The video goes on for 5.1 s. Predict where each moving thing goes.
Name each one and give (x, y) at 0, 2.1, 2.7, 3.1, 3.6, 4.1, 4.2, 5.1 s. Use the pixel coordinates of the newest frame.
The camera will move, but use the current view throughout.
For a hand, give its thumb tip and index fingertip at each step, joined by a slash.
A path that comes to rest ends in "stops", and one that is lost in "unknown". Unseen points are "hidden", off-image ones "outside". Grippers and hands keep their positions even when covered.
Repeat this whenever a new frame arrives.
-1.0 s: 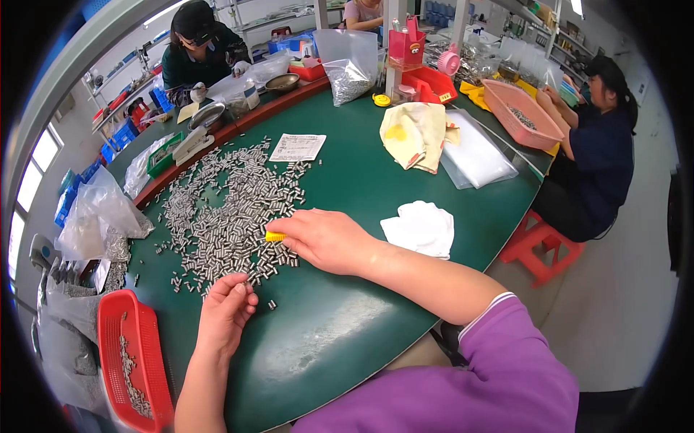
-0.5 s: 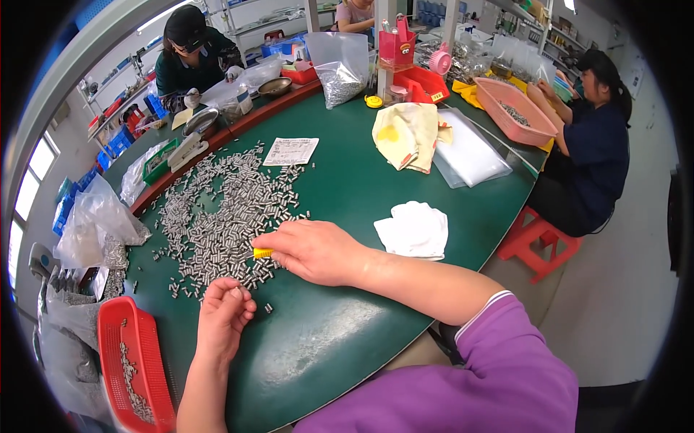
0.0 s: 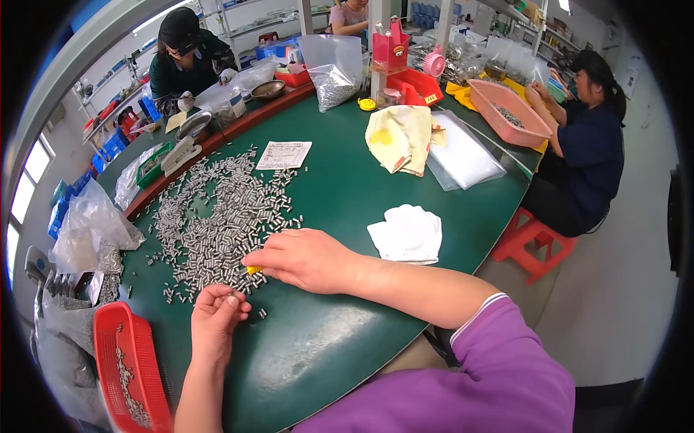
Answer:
yellow utility knife: (255, 268) (268, 277) (268, 279) (266, 280) (258, 287) (266, 275) stops
small metal cylinder: (235, 294) (254, 297) (255, 301) (253, 300) (248, 292) stops
left hand: (232, 296)/(229, 289) (247, 302)/(244, 296) (246, 301)/(252, 303) (242, 298)/(247, 297) (243, 299)/(238, 290) (239, 298)/(242, 294) (238, 298)/(243, 295) (246, 301)/(239, 291)
right hand: (266, 275)/(252, 263) (282, 288)/(253, 292) (279, 294)/(256, 297) (279, 294)/(253, 297) (276, 288)/(250, 287) (281, 286)/(251, 289) (280, 287)/(250, 291) (275, 287)/(247, 286)

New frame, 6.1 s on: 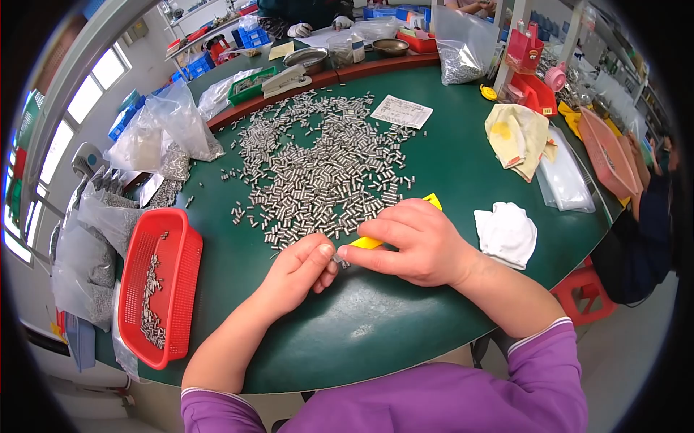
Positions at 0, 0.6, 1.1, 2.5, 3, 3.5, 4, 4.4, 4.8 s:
yellow utility knife: (377, 237) (357, 242) (378, 228) (456, 188) stops
small metal cylinder: (336, 258) (335, 242) (333, 248) hidden hidden hidden hidden hidden hidden
left hand: (330, 250)/(332, 264) (327, 246)/(326, 239) (324, 239)/(328, 258) (338, 270)/(334, 230) (342, 273)/(346, 231) (341, 268)/(344, 220) (344, 261)/(342, 225) (342, 252)/(341, 228) (342, 251)/(341, 229)
right hand: (372, 255)/(347, 252) (369, 246)/(348, 232) (374, 246)/(346, 239) (353, 270)/(352, 260) (357, 272)/(356, 263) (358, 272)/(354, 260) (359, 264)/(353, 253) (363, 254)/(359, 245) (367, 251)/(362, 241)

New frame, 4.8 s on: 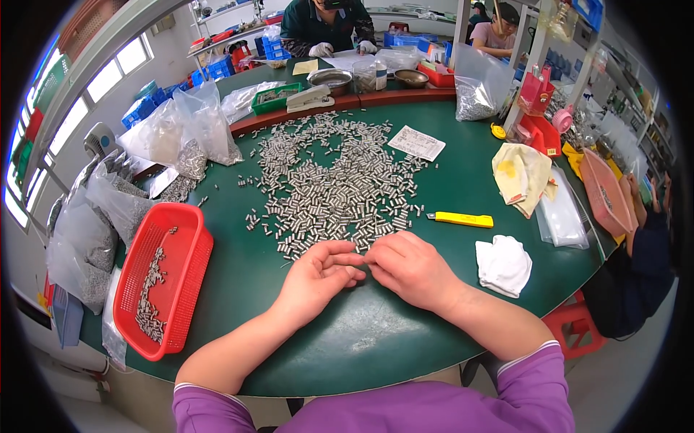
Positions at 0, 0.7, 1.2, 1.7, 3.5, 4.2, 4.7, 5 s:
right hand: (375, 270)/(372, 260) (375, 272)/(375, 263) (373, 277)/(362, 263) (376, 274)/(367, 262) (378, 269)/(375, 259) (375, 264)/(375, 255) (367, 268)/(358, 265) (365, 271)/(357, 267)

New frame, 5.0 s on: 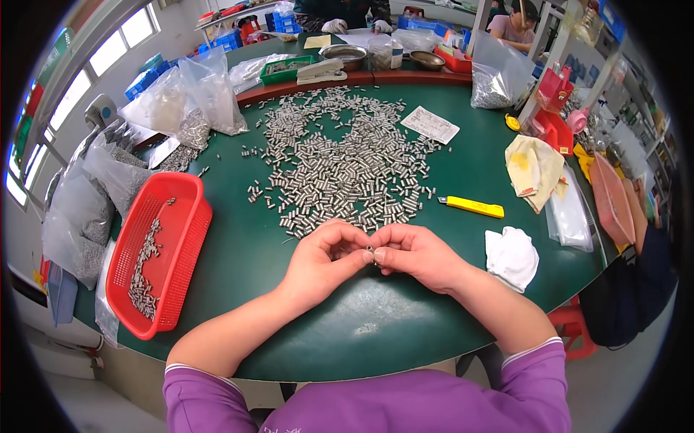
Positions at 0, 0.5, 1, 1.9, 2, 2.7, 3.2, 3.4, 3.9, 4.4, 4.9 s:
small metal cylinders: (370, 250) (371, 252) (374, 259) (371, 261) (371, 261) (372, 252) hidden hidden hidden hidden (397, 218)
left hand: (367, 256)/(365, 246) (368, 257)/(366, 247) (370, 259)/(370, 248) (368, 248)/(372, 253) (368, 247)/(372, 253) (367, 255)/(363, 249) (363, 262)/(362, 234) (361, 264)/(363, 232) (361, 268)/(369, 240) (359, 264)/(364, 225) (359, 265)/(365, 225)
right hand: (372, 252)/(363, 248) (374, 250)/(367, 239) (375, 251)/(370, 240) (374, 256)/(369, 243) (374, 257)/(369, 243) (376, 251)/(376, 236) (374, 266)/(368, 254) (372, 272)/(370, 264) (372, 275)/(370, 266) (381, 262)/(377, 252) (399, 211)/(391, 214)

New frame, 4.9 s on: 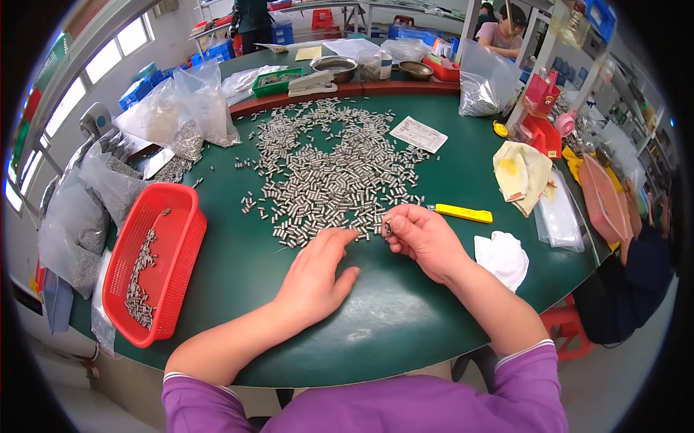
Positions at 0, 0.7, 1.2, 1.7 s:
small metal cylinders: (387, 226) (406, 213) (367, 248) hidden
left hand: (351, 272)/(356, 234) (350, 273)/(358, 243) (357, 267)/(359, 243) (356, 268)/(359, 250)
right hand: (388, 219)/(381, 222) (415, 194)/(400, 217) (373, 246)/(368, 240) (368, 274)/(362, 265)

